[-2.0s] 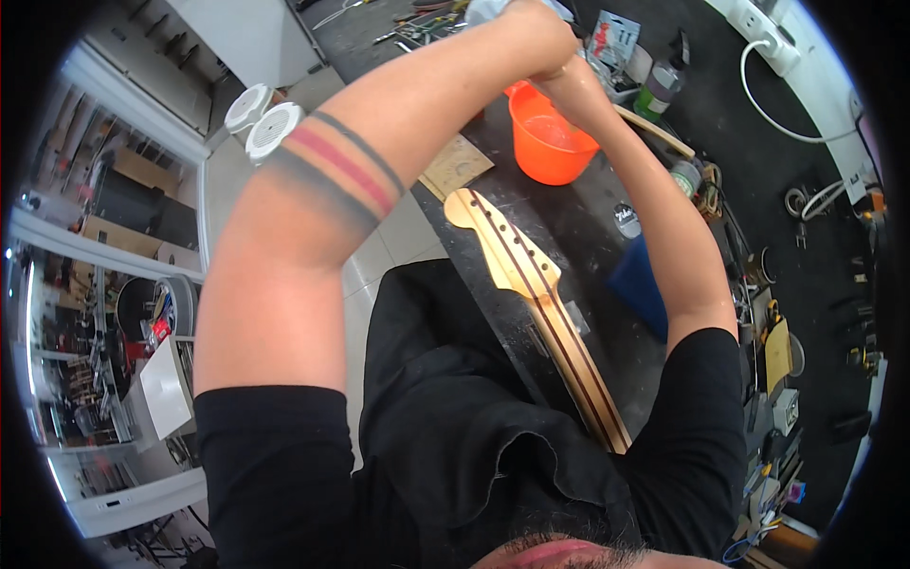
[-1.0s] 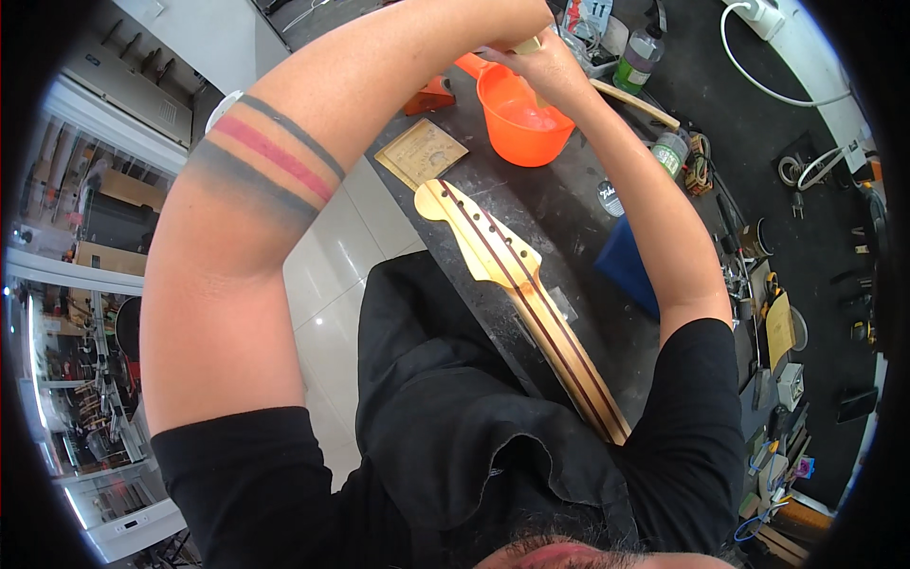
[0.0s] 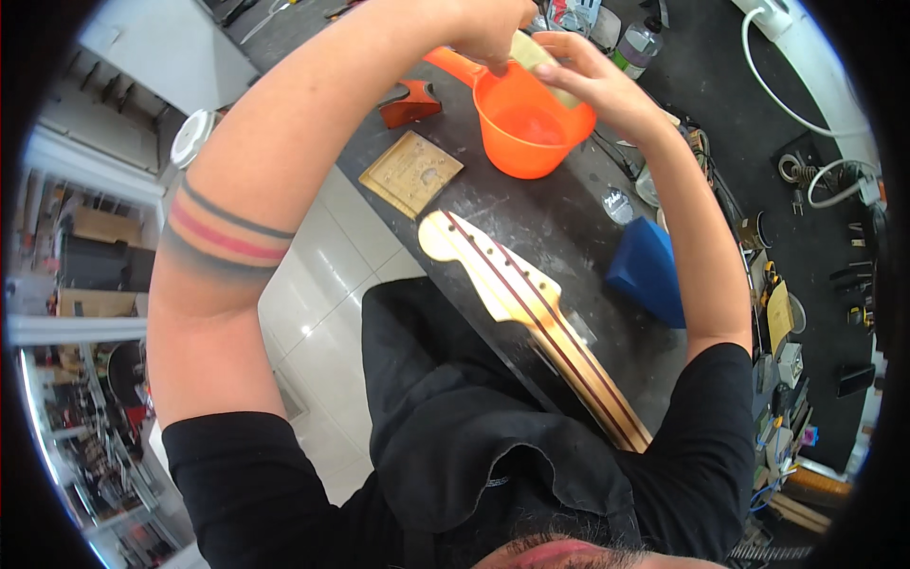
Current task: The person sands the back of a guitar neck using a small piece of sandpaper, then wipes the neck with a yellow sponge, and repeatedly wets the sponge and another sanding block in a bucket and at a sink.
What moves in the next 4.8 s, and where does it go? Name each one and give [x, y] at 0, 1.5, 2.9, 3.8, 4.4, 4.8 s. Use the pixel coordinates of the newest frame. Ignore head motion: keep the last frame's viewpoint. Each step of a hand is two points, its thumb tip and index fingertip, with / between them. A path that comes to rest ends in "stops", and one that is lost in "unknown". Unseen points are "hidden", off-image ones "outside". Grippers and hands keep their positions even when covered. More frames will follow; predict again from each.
yellow sponge: [542, 67] [60, 230] [122, 61] [124, 58] [109, 49] [131, 49]
left hand: [508, 68]/[503, 33] [55, 242]/[63, 220] [120, 64]/[122, 62] [123, 59]/[123, 55] [114, 48]/[112, 44] [127, 55]/[131, 49]
right hand: [535, 67]/[536, 40] [98, 149]/[99, 155] [125, 55]/[126, 55] [120, 57]/[124, 58] [109, 47]/[105, 55] [131, 50]/[134, 47]

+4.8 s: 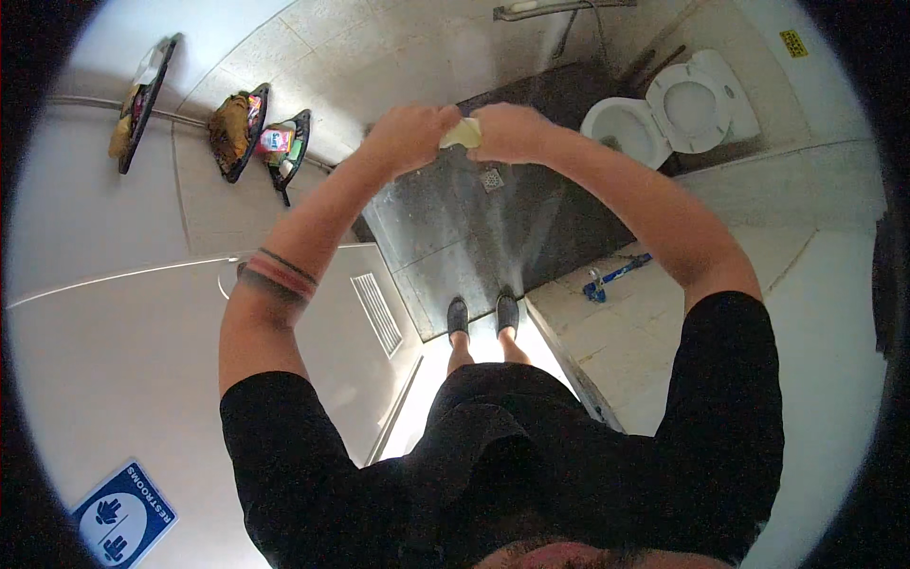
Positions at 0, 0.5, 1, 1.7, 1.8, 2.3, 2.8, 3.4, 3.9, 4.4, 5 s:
yellow sponge: [462, 134] [463, 122] [468, 130] [467, 150] [461, 150] [468, 183] [492, 177] [454, 157] [468, 121] [480, 117] [476, 121]
left hand: [436, 145]/[450, 118] [487, 151]/[477, 143] [493, 147]/[489, 138] [476, 179]/[479, 173] [443, 154]/[445, 141] [469, 134]/[471, 116] [504, 135]/[486, 123] [433, 148]/[452, 130] [481, 149]/[477, 145] [510, 137]/[497, 128] [505, 140]/[492, 136]
right hand: [474, 149]/[483, 139] [467, 98]/[466, 92] [457, 106]/[457, 98] [465, 143]/[475, 125] [454, 160]/[469, 145] [489, 206]/[412, 225] [541, 207]/[479, 223] [450, 194]/[453, 185] [475, 97]/[467, 89] [472, 86]/[463, 73] [472, 102]/[466, 94]

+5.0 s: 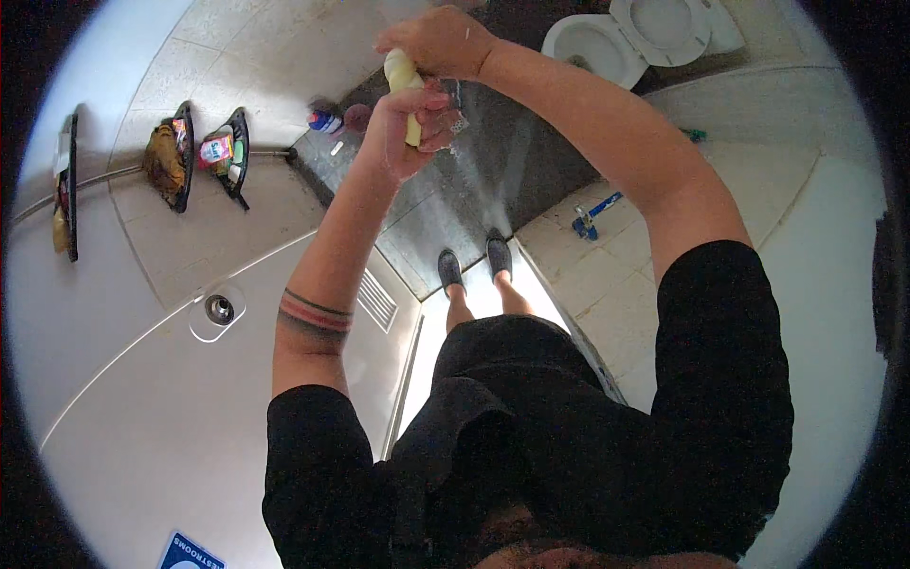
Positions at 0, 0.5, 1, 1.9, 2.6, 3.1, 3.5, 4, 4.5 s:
yellow sponge: [404, 78] [399, 90] [395, 95] [373, 130] [390, 130] [327, 227] [437, 174] [400, 176] hidden
left hand: [439, 96]/[423, 93] [435, 109]/[419, 104] [432, 111]/[415, 103] [329, 126]/[320, 86] [362, 126]/[378, 103] [281, 200]/[311, 151] [390, 184]/[425, 180] [402, 149]/[426, 161] [504, 347]/[496, 334]
right hand: [397, 56]/[389, 48] [398, 72]/[379, 62] [392, 77]/[377, 66] [372, 138]/[360, 133] [396, 147]/[407, 106] [411, 308]/[357, 243] [404, 287]/[415, 237] [518, 377]/[510, 362] [603, 465]/[600, 459]

